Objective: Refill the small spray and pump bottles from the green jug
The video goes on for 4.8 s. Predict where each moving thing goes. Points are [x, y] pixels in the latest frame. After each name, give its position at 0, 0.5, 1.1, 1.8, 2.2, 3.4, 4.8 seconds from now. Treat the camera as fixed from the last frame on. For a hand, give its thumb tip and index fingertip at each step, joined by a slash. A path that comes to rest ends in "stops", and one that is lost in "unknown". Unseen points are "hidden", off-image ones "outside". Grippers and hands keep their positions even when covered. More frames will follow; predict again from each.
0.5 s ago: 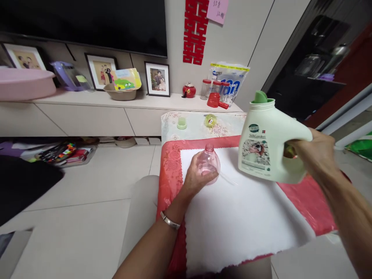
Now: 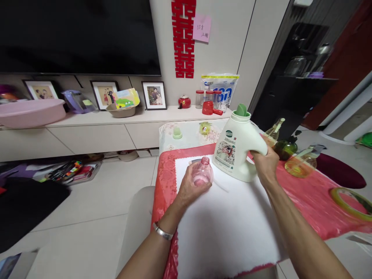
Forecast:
grey trigger spray head with tube: [195, 162] [195, 162] [195, 162] [195, 153] [185, 145] [199, 124] [197, 151]
left hand: [210, 184]/[201, 162] [211, 184]/[201, 164] [190, 167]/[192, 163] [195, 151]/[193, 148] [184, 145]/[178, 141] [199, 119]/[198, 115] [188, 156]/[184, 152]
right hand: [251, 148]/[253, 147] [226, 186]/[225, 185] [217, 175]/[218, 179] [224, 181]/[219, 177] [229, 178]/[230, 166] [226, 178]/[224, 172] [198, 160]/[201, 163]

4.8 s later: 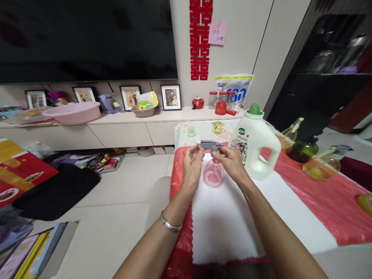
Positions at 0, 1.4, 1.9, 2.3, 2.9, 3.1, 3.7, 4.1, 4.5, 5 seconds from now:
grey trigger spray head with tube: [210, 146] [217, 152] [219, 152] [219, 152] [218, 153] [217, 152] [218, 153] [221, 154] stops
left hand: [203, 148]/[199, 146] [218, 171]/[213, 157] stops
right hand: [211, 152]/[214, 156] [216, 159]/[215, 159] [215, 159]/[215, 156] [211, 160]/[214, 157] [213, 161]/[216, 158] stops

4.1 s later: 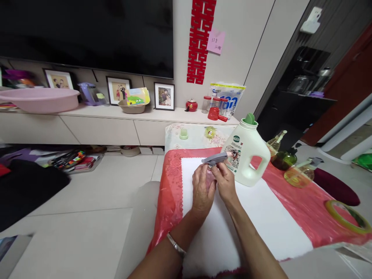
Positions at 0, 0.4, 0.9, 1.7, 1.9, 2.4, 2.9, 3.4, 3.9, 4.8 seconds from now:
clear pink bottle: [210, 178] [210, 178] [210, 179] [212, 197] [212, 200] [216, 196] stops
grey trigger spray head with tube: [216, 160] [216, 159] [216, 160] [223, 177] stops
left hand: [212, 179]/[207, 165] [212, 178]/[207, 163] [212, 180]/[207, 163] [218, 203]/[212, 177] [211, 195]/[211, 179] [223, 187]/[216, 180] [222, 186]/[218, 180] [221, 187]/[217, 177] [225, 186]/[217, 180] [227, 186]/[218, 175]
right hand: [211, 165]/[210, 168] [211, 164]/[209, 164] [210, 165]/[208, 163] [218, 184]/[213, 179] [217, 184]/[213, 179] [218, 189]/[214, 183] [211, 192]/[213, 179] [213, 192]/[215, 178] [211, 194]/[218, 176] [211, 192]/[218, 175]

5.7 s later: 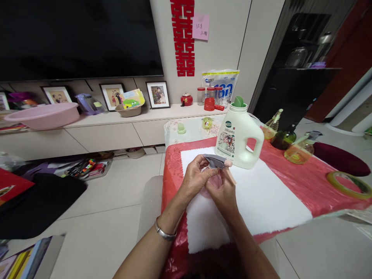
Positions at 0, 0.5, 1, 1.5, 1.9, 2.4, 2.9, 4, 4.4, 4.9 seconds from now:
clear pink bottle: [212, 183] [211, 182] [210, 182] [210, 188] [210, 185] [211, 185] [210, 193] [211, 195] [209, 193] [214, 196]
grey trigger spray head with tube: [216, 162] [216, 160] [206, 151] [203, 154] [201, 153] [199, 154] [202, 152] [209, 154] [209, 161] [215, 171]
left hand: [222, 170]/[214, 159] [215, 170]/[219, 158] [208, 160]/[209, 156] [207, 164]/[207, 158] [209, 162]/[204, 158] [209, 161]/[204, 157] [206, 164]/[207, 159] [212, 166]/[212, 158] [211, 170]/[211, 162] [221, 181]/[219, 169]
right hand: [207, 176]/[210, 163] [205, 177]/[209, 161] [203, 189]/[214, 164] [204, 193]/[213, 168] [202, 191]/[217, 168] [204, 189]/[219, 168] [205, 193]/[214, 171] [206, 196]/[217, 172] [205, 196]/[214, 169] [207, 201]/[212, 175]

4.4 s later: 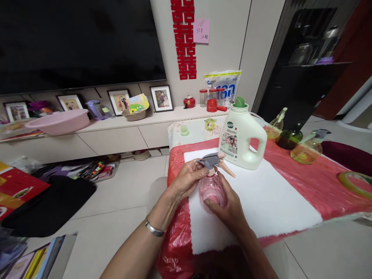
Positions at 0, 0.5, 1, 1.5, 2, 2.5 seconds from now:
grey trigger spray head with tube: [211, 161] [217, 171] [222, 173] stops
left hand: [212, 171]/[213, 162] [223, 181]/[221, 169] [224, 179]/[226, 175] [223, 180]/[225, 175] [224, 180]/[219, 168] [220, 182]/[216, 175]
right hand: [208, 196]/[217, 170] [210, 201]/[215, 175] [209, 201]/[213, 179] [210, 202]/[214, 177] [210, 202]/[216, 177] [211, 206]/[216, 177]

